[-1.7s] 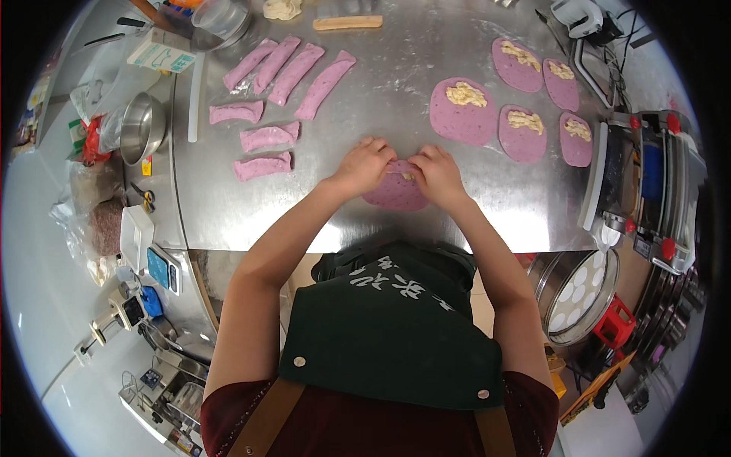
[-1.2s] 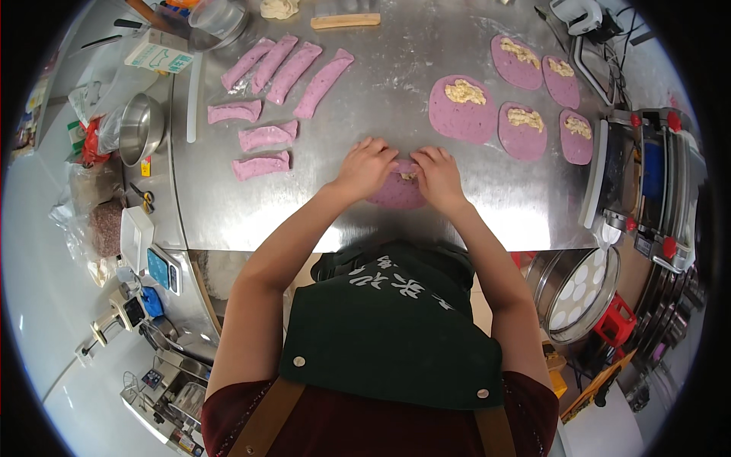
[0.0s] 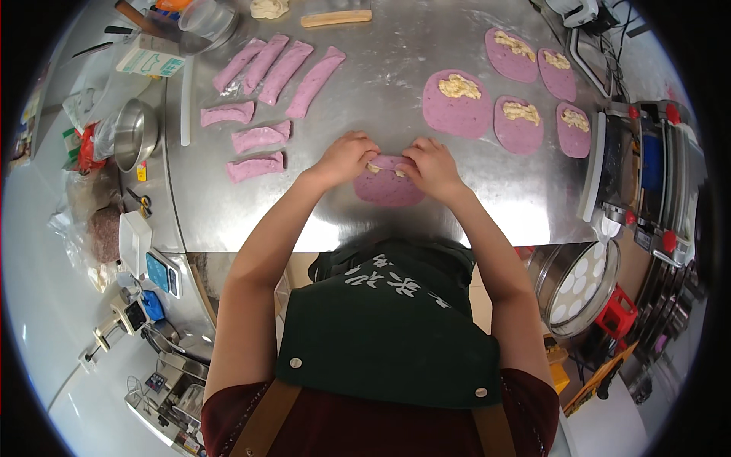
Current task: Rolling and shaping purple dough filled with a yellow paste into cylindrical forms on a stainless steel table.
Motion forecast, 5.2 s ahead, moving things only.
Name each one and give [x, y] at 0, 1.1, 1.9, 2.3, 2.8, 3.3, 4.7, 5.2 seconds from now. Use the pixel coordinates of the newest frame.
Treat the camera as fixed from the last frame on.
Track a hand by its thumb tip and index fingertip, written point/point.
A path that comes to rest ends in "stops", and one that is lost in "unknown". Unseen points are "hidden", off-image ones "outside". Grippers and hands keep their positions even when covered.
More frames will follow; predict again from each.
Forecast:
left hand: [371, 154]/[376, 151] [372, 172]/[379, 155] [376, 173]/[384, 157] [374, 172]/[381, 158] [372, 181]/[380, 155] [371, 181]/[377, 155] [366, 169]/[372, 150] [385, 183]/[388, 155]
right hand: [402, 169]/[406, 161] [396, 178]/[398, 166] [399, 182]/[399, 156] [398, 177]/[397, 156] [396, 179]/[396, 159] [391, 179]/[386, 156] [389, 169]/[388, 161] [414, 182]/[411, 154]

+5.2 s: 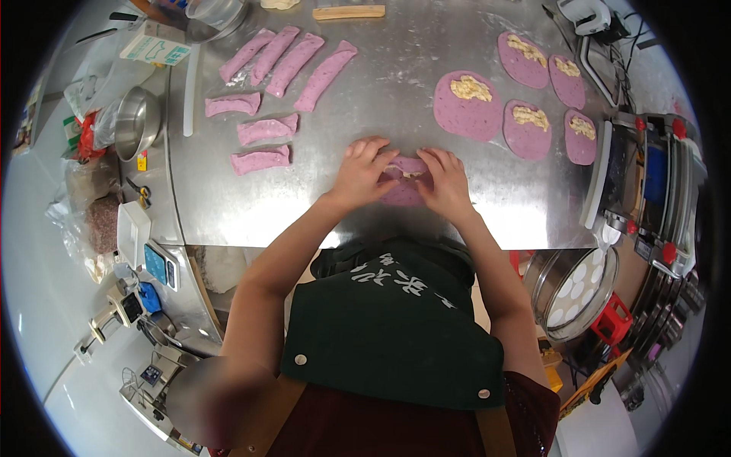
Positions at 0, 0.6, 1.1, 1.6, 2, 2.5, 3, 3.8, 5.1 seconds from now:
left hand: [392, 181]/[396, 153] [393, 172]/[402, 149] [391, 172]/[382, 127] [374, 178]/[360, 126] [359, 156]/[368, 127] [379, 166]/[390, 153] [383, 168]/[390, 154] [381, 174]/[393, 157] [377, 175]/[391, 157]

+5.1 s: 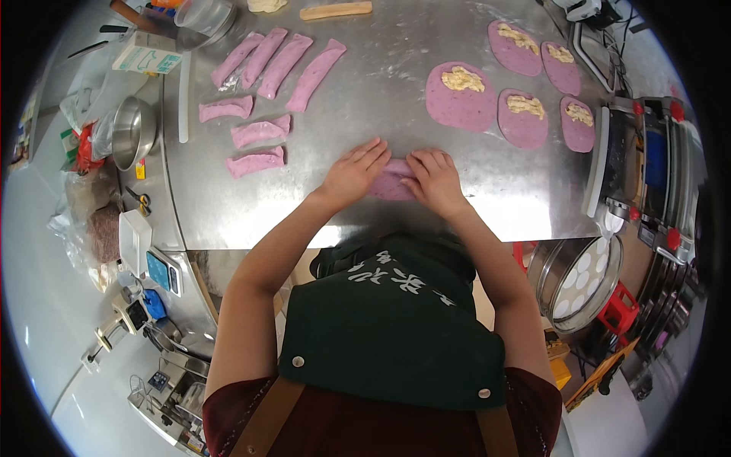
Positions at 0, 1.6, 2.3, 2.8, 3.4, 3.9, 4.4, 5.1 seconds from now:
dough scraper with wooden handle: [337, 17] [337, 17] [337, 17] [337, 17] [337, 17] [336, 13] [417, 113] [405, 120]
left hand: [373, 171]/[386, 152] [380, 175]/[389, 159] [383, 184]/[389, 164] [384, 189]/[393, 167] [338, 156]/[333, 135] [352, 168]/[341, 144] [343, 156]/[332, 133] [344, 155]/[333, 132]
right hand: [408, 179]/[412, 157] [414, 180]/[408, 162] [407, 187]/[407, 166] [405, 195]/[402, 170] [416, 70]/[415, 60] [356, 15]/[353, 8] [431, 115]/[444, 102] [408, 123]/[422, 110]

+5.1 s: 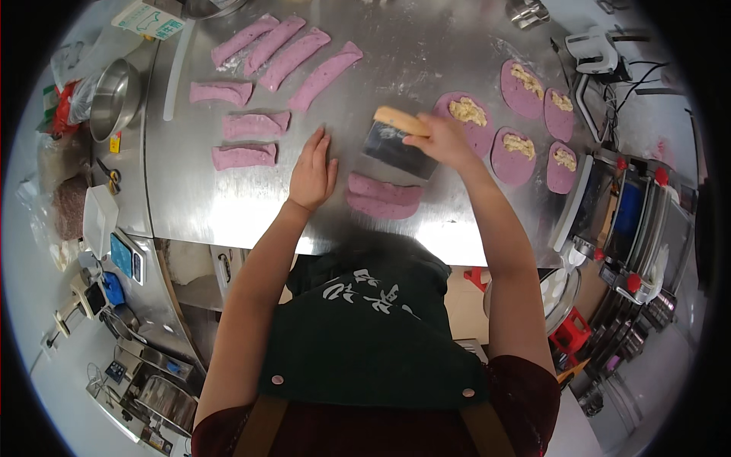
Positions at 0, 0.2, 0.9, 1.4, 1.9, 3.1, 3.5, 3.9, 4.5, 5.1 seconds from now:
purple dough piece with filling: [384, 197] [384, 197] [384, 197] [384, 197] [384, 197] [390, 167] [388, 164] [387, 164] [386, 157] [381, 158]
dough scraper with wooden handle: [403, 139] [384, 155] [385, 164] [385, 158] [392, 150] [384, 140] [379, 136] [384, 127] stops
left hand: [334, 163]/[327, 138] [332, 162]/[326, 138] [329, 163]/[325, 138] [330, 163]/[326, 138] [330, 161]/[326, 138] [378, 178]/[391, 154] [374, 169]/[377, 157] [370, 168]/[376, 151] [365, 165]/[375, 148] [357, 158]/[370, 142]
right hand: [403, 142]/[418, 131] [386, 160]/[398, 145] [389, 172]/[400, 157] [386, 169]/[398, 153] [393, 157]/[407, 145] [396, 151]/[395, 135] [393, 142]/[389, 126] [391, 131]/[391, 115] [390, 164]/[391, 143] [396, 169]/[395, 149]

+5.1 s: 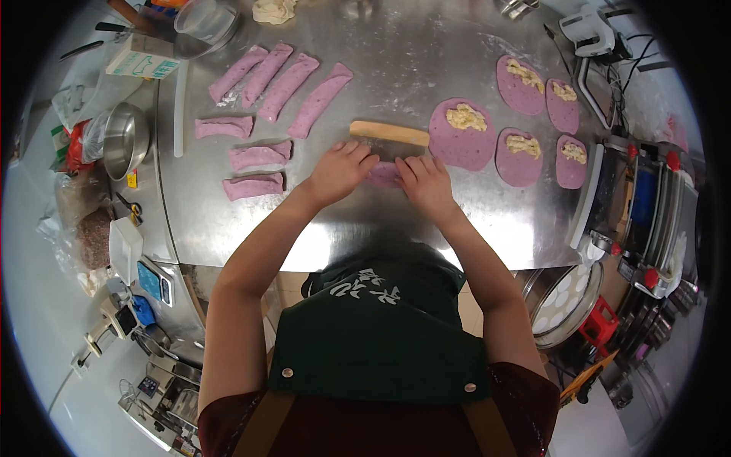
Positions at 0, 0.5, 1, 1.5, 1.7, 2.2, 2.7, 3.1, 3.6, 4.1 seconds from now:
purple dough piece with filling: [385, 174] [384, 173] [386, 177] [385, 183] [386, 184] [384, 188] [382, 203] [380, 208] [400, 113] [414, 28]
left hand: [363, 174]/[374, 158] [359, 181]/[375, 166] [371, 183]/[379, 159] [368, 191]/[376, 165] [370, 195]/[378, 169] [369, 199]/[379, 177] [366, 210]/[373, 190] [363, 215]/[368, 195] [378, 120]/[386, 95] [400, 36]/[406, 15]
right hand: [402, 182]/[398, 162] [404, 189]/[397, 172] [397, 189]/[398, 167] [394, 197]/[397, 175] [393, 197]/[398, 176] [393, 204]/[393, 185] [389, 219]/[393, 194] [391, 219]/[394, 201] [410, 130]/[414, 104] [423, 39]/[428, 22]

